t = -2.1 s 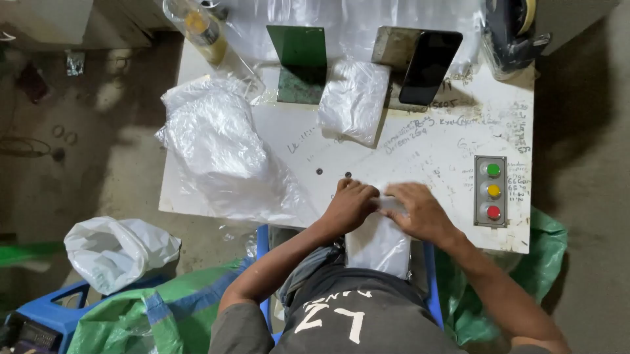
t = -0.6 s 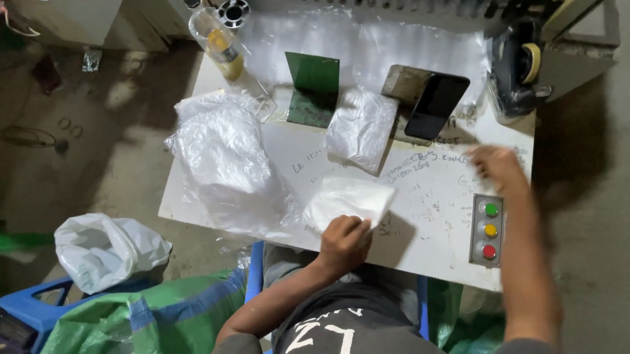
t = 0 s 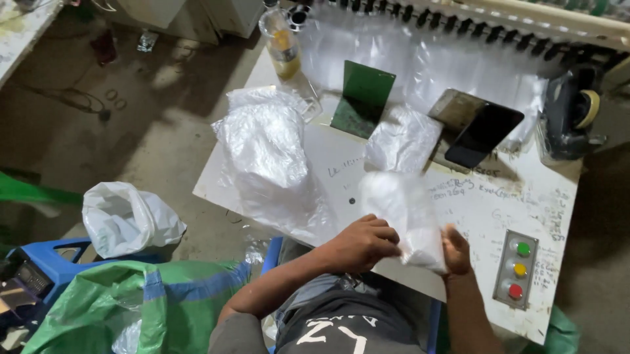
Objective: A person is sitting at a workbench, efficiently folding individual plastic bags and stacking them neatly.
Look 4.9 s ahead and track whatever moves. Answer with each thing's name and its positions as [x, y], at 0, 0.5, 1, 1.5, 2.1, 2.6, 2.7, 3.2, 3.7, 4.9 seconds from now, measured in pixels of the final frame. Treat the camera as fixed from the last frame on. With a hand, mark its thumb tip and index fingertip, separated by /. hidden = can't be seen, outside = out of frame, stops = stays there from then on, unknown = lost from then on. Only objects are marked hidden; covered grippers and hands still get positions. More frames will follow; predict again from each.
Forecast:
wrapped packet of folded bags: [404, 220] [402, 146] stops
bundle of clear plastic bags: [359, 54] [359, 54] [359, 54] [356, 50] [352, 146] [385, 246] [386, 249] [408, 277] [395, 236] [398, 250]
bundle of clear plastic bags: [477, 79] [477, 79] [477, 79] [508, 82] [529, 207] [520, 222] stops
loose transparent plastic bag: hidden hidden hidden hidden hidden hidden hidden [508, 165] [464, 343] [454, 315]
left hand: [398, 249]/[396, 256] [306, 92]/[306, 107] [323, 44]/[334, 58] [344, 53]/[324, 61] [337, 177]/[336, 161] [362, 224]/[348, 212] [375, 226]/[351, 214] [389, 247]/[397, 248] [371, 228]/[369, 229] [275, 197]/[272, 202]
right hand: [446, 227]/[425, 221] [542, 147]/[548, 150] [497, 93]/[542, 99] [520, 107]/[532, 102] [458, 265]/[488, 219] [444, 250]/[415, 238] [417, 247]/[410, 243] [434, 269]/[423, 259] [406, 284]/[428, 249] [410, 247]/[419, 238]

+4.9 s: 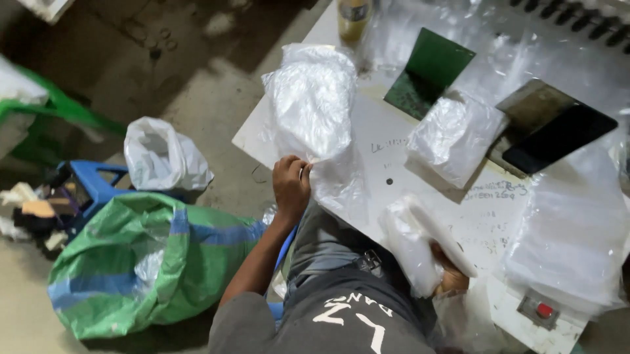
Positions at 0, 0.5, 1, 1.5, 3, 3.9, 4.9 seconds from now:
bundle of clear plastic bags: [421, 244] [517, 267] [457, 250] [441, 253] [448, 219] [433, 222] [448, 231]
loose transparent plastic bag: [471, 320] outside outside outside outside hidden hidden
thin clear wrapper bag: [320, 162] [414, 211] [404, 219] [442, 222] [445, 235] stops
left hand: [309, 164]/[306, 168] [409, 184]/[436, 198] [389, 186]/[386, 188] [410, 222]/[401, 225] [445, 323]/[448, 322] [409, 223]/[421, 195] [411, 228]/[415, 216]
right hand: [435, 244]/[447, 237] [454, 278]/[465, 255] [456, 268]/[467, 249] [459, 262]/[465, 263] [479, 230]/[472, 228] [371, 225]/[387, 190] [576, 219]/[596, 218]

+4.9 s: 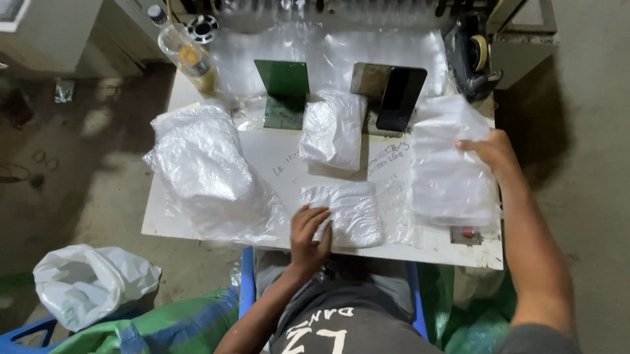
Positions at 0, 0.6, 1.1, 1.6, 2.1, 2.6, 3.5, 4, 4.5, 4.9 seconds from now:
bundle of clear plastic bags: [342, 213] [322, 226] [322, 226] [322, 226] [322, 226] [332, 222] [326, 231] [318, 251] [431, 224] [353, 252]
bundle of clear plastic bags: [451, 165] [367, 281] [345, 309] [348, 258] [340, 210] [346, 217] [342, 209] [351, 226] [451, 215] [376, 245]
thin clear wrapper bag: [359, 213] [343, 213] [343, 213] [343, 213] hidden hidden hidden hidden hidden hidden
thin clear wrapper bag: hidden hidden hidden hidden hidden hidden hidden [241, 209] [352, 211] [342, 223]
left hand: [333, 222]/[330, 211] [343, 282]/[351, 291] [345, 275]/[349, 265] [306, 239]/[332, 233] [328, 229]/[308, 200] [344, 221]/[336, 199] [338, 222]/[308, 199] [234, 210]/[228, 213] [327, 199]/[334, 211] [315, 210]/[332, 210]
right hand: [453, 147]/[467, 139] [406, 293]/[408, 243] [374, 294]/[332, 289] [375, 252]/[385, 242] [366, 224]/[380, 202] [322, 229]/[327, 197] [371, 225]/[363, 213] [365, 253]/[357, 220] [452, 231]/[463, 228] [400, 278]/[394, 241]

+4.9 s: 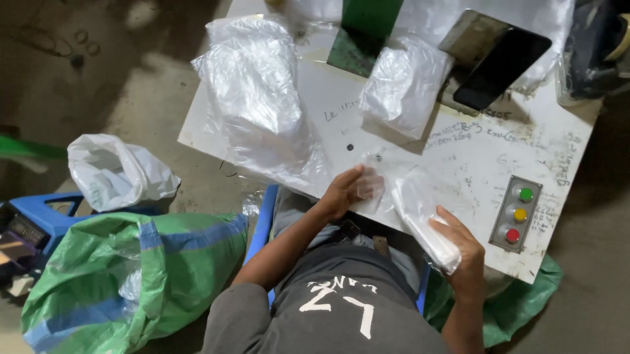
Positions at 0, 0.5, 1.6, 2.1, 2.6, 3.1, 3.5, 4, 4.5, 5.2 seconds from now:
bundle of clear plastic bags: [421, 222] [450, 218] [397, 191] [418, 173] [427, 187] [450, 180] [444, 188] [414, 220] [429, 229] [488, 118]
bundle of clear plastic bags: [430, 220] [474, 204] [413, 180] [402, 167] [413, 189] [417, 190] [420, 196] [393, 222] [394, 229] [380, 158]
thin clear wrapper bag: [384, 187] [383, 180] [384, 168] [404, 169] [425, 192] [432, 193] [425, 194] [393, 222] [394, 229] [380, 158]
left hand: [361, 165]/[376, 171] [354, 159]/[352, 165] [371, 194]/[373, 190] [420, 235]/[423, 229] [417, 246]/[428, 215] [398, 192]/[409, 171] [400, 207]/[404, 181] [414, 183]/[411, 176] [405, 197]/[394, 191] [374, 183]/[372, 173]
right hand: [437, 259]/[437, 220] [467, 229]/[481, 217] [418, 204]/[417, 198] [426, 192]/[433, 184] [495, 191]/[517, 182] [376, 186]/[399, 155] [434, 188]/[462, 173] [429, 188]/[427, 184] [418, 196]/[421, 206] [619, 57]/[614, 72]

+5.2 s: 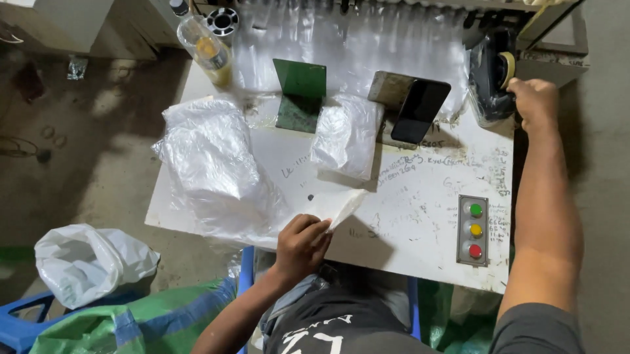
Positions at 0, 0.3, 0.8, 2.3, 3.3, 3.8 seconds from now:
wrapped packet of folded bags: [346, 136] [346, 136] [346, 136] [413, 215] hidden hidden
bundle of clear plastic bags: [333, 208] [336, 205] [342, 217] [411, 211] hidden hidden
bundle of clear plastic bags: [333, 208] [336, 205] [342, 217] [411, 211] hidden hidden
bundle of clear plastic bags: [406, 51] [406, 51] [406, 51] [406, 51] [406, 51] [427, 65]
thin clear wrapper bag: [333, 208] [336, 205] [342, 217] [411, 211] hidden hidden
left hand: [332, 232]/[329, 224] [341, 232]/[338, 222] [370, 240]/[369, 243] [366, 221]/[370, 201] [223, 76]/[244, 101] [276, 69]/[266, 71]
right hand: [513, 84]/[514, 96] [517, 112]/[515, 121] [434, 174]/[434, 181] [432, 239]/[434, 230] [464, 121]/[474, 127] [449, 92]/[461, 83]

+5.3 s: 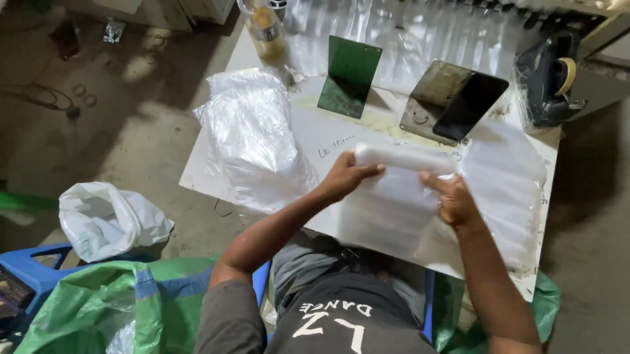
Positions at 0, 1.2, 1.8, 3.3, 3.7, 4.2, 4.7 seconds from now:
bundle of clear plastic bags: [396, 197] [388, 189] [385, 218] [407, 227] [403, 218] [445, 218] [399, 201]
thin clear wrapper bag: hidden hidden [282, 183] [396, 190] [381, 201] [385, 190] [393, 197]
left hand: [384, 174]/[381, 171] [362, 183]/[347, 175] [304, 185]/[294, 175] [371, 193]/[368, 188] [370, 199]/[371, 182] [351, 183]/[356, 181] [364, 196]/[380, 187]
right hand: [427, 177]/[420, 178] [393, 212]/[398, 187] [389, 222]/[393, 206] [419, 234]/[424, 218] [428, 223]/[426, 206] [408, 232]/[405, 205] [402, 216]/[393, 194]

